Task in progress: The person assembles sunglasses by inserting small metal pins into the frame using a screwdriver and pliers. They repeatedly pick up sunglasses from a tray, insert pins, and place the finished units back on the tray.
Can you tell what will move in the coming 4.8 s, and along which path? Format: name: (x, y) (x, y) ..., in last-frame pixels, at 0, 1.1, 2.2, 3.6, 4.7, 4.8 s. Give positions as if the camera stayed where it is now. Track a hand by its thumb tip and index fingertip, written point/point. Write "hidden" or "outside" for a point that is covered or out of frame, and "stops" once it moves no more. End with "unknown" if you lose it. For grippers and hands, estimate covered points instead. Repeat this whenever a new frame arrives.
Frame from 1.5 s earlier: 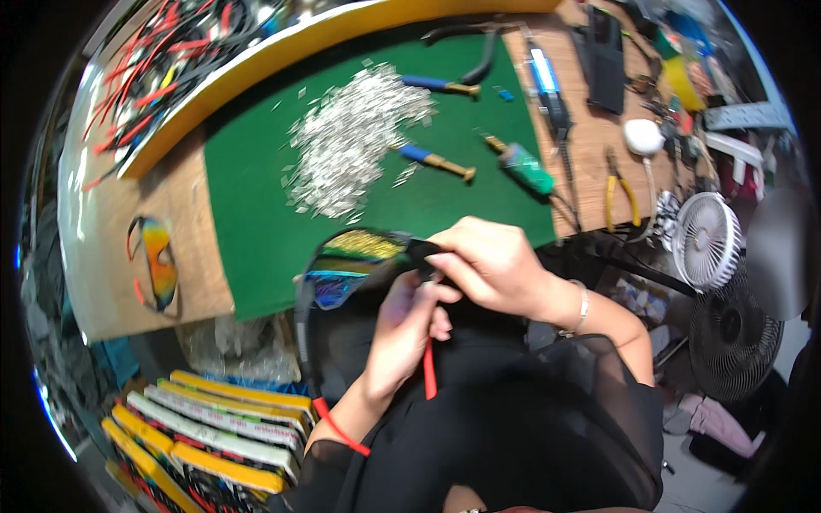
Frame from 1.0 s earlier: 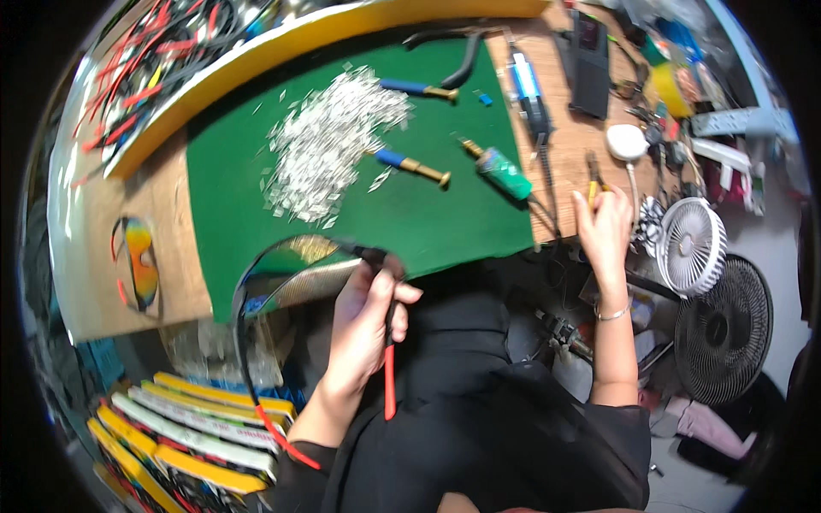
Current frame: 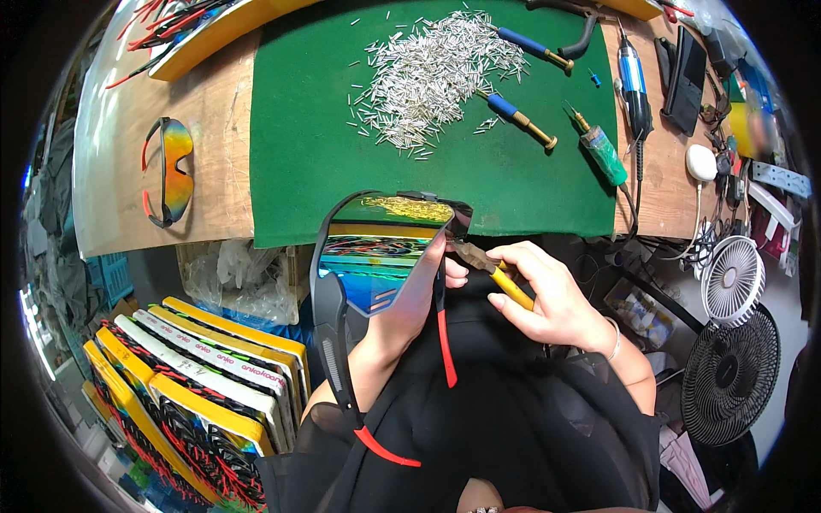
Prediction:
black sunglasses with red tips: (378, 254) (372, 216) (486, 207) (454, 208) (398, 206) (398, 205)
yellow-handled pliers: (498, 273) (646, 264) (670, 193) stops
green-handled screwdriver: (599, 150) (599, 150) (599, 150) (599, 150) (617, 150) (628, 173)
left hand: (436, 231)/(445, 237) (431, 208)/(440, 219) (469, 260)/(480, 243) (457, 243)/(477, 248) (460, 238)/(478, 257) (457, 238)/(475, 258)
right hand: (496, 297)/(494, 256) (635, 277)/(643, 246) (511, 209)/(502, 194) (493, 213)/(490, 211) (604, 156)/(613, 133) (611, 179)/(614, 152)

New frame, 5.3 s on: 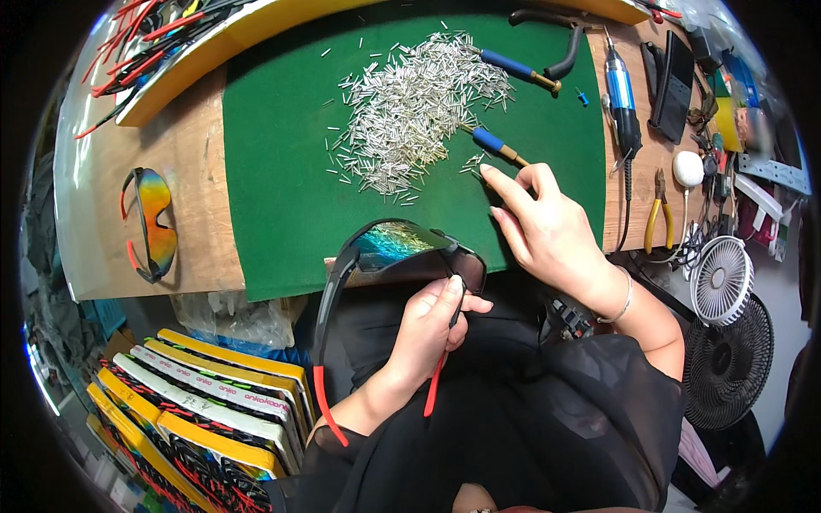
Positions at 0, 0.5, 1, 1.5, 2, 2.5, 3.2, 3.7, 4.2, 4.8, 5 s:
black sunglasses with red tips: (398, 254) (405, 256) (405, 256) (397, 241) (405, 241) (411, 240) (413, 238) (431, 242) (394, 236) (502, 256) (469, 274)
green-handled screwdriver: (520, 205) (515, 205) (503, 205) (564, 292) (525, 301) (524, 293) hidden hidden hidden (610, 195) (610, 195)
left hand: (454, 277)/(468, 295) (453, 275)/(477, 299) (454, 274)/(478, 303) (453, 269)/(471, 289) (449, 266)/(474, 289) (452, 265)/(475, 285) (451, 265)/(475, 286) (453, 266)/(477, 299) (444, 267)/(466, 282) (474, 276)/(473, 241) (468, 282)/(468, 269)
right hand: (502, 214)/(492, 173) (499, 215)/(488, 176) (498, 220)/(463, 182) (551, 303)/(516, 274) (522, 306)/(494, 282) (521, 304)/(492, 279) (515, 302)/(489, 274) (509, 302)/(484, 272) (526, 292)/(505, 263) (515, 252)/(508, 199) (500, 248)/(485, 226)

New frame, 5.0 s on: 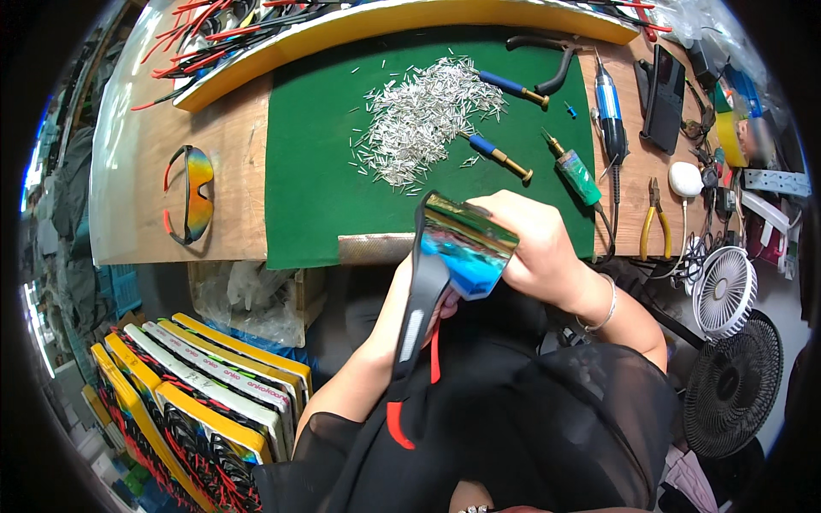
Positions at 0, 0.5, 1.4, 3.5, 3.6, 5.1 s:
black sunglasses with red tips: (455, 250) (393, 245) (215, 173) stops
black sunglasses with red tips: (195, 195) (195, 195) (178, 190) (430, 330) (428, 329) (425, 334)
left hand: (459, 265)/(461, 256) (368, 223)/(369, 210) (184, 218)/(182, 216) (452, 257)/(477, 270) (451, 254)/(477, 270) (456, 261)/(485, 285)
right hand: (483, 228)/(469, 207) (400, 262)/(400, 265) (470, 223)/(466, 217) (493, 169)/(499, 151) (491, 156)/(499, 141) (491, 278)/(496, 266)

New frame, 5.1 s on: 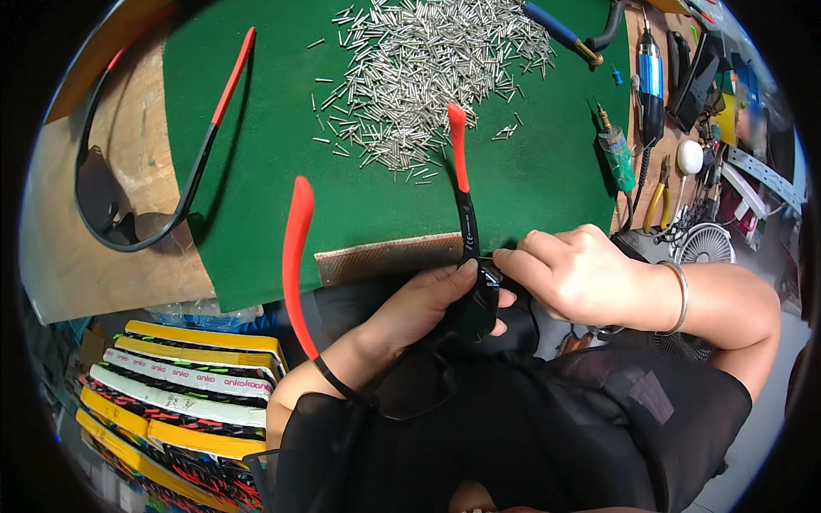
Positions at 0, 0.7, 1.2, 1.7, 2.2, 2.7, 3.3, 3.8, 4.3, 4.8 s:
black sunglasses with red tips: (109, 205) (109, 205) (136, 191) (124, 174) hidden hidden hidden hidden hidden hidden
black sunglasses with red tips: (443, 346) (435, 362) (113, 187) (105, 173) hidden hidden hidden hidden hidden hidden
blue and brass screwdriver: hidden (557, 214) (528, 142) (531, 143) (527, 146) (546, 158) (532, 157) (533, 152) (544, 145) (531, 141)
left hand: (474, 257)/(501, 274) (438, 297)/(450, 281) (80, 198)/(83, 187) (119, 197)/(99, 188) unknown
right hand: (520, 280)/(528, 268) (548, 222)/(538, 202) (535, 154)/(524, 128) (532, 154)/(533, 127) (530, 160)/(530, 131) (528, 160)/(525, 133) (533, 170)/(531, 146) (533, 158)/(531, 139) (542, 147)/(541, 134) (539, 144)/(538, 126)

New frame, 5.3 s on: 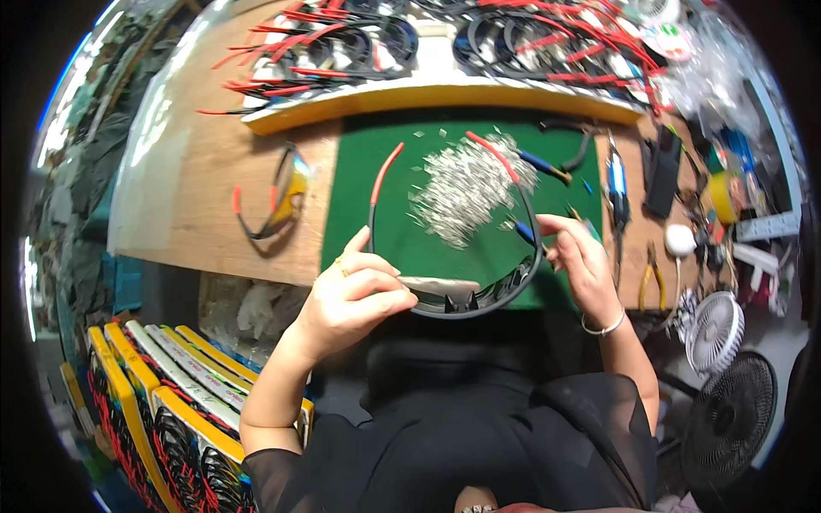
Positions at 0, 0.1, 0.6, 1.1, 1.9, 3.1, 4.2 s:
black sunglasses with red tips: (464, 295) (486, 317) (518, 336) (486, 373) (523, 317) (443, 273) hidden
blue and brass screwdriver: (531, 237) (531, 237) (531, 237) (531, 237) (531, 237) (536, 239) (528, 315)
left hand: (403, 305)/(409, 300) (430, 317)/(437, 314) (415, 306)/(435, 286) (503, 306)/(514, 310) (511, 336)/(516, 323) (491, 316)/(503, 320) unknown
right hand: (555, 237)/(541, 222) (544, 254)/(524, 258) (586, 346)/(570, 313) (529, 291)/(519, 254) (538, 277)/(535, 261) (544, 253)/(548, 231) (529, 318)/(531, 311)

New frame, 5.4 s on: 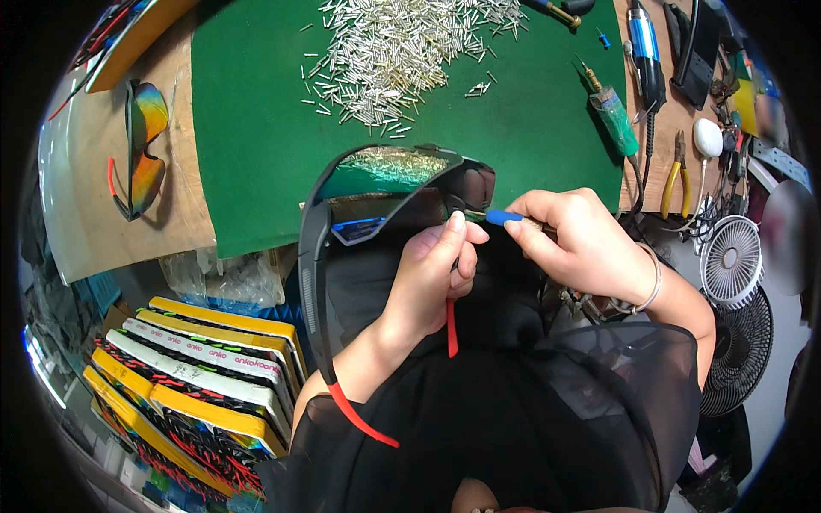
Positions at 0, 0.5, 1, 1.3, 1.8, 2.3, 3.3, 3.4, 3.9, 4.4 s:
black sunglasses with red tips: (391, 192) (384, 190) (365, 234) (380, 205) (383, 201) (389, 193) (389, 185) (387, 184) (390, 184) (395, 183)
blue and brass screwdriver: (516, 221) (504, 216) (499, 223) (504, 217) (512, 221) (507, 216) (515, 221) (513, 221) (515, 220) (520, 226)
right hand: (518, 234)/(519, 229) (503, 218)/(505, 227) (521, 238)/(507, 219) (497, 221)/(531, 228) (502, 230)/(525, 218) (501, 220)/(528, 213) (499, 235)/(529, 221) (498, 234)/(528, 222) (501, 238)/(519, 211) (502, 235)/(527, 222)

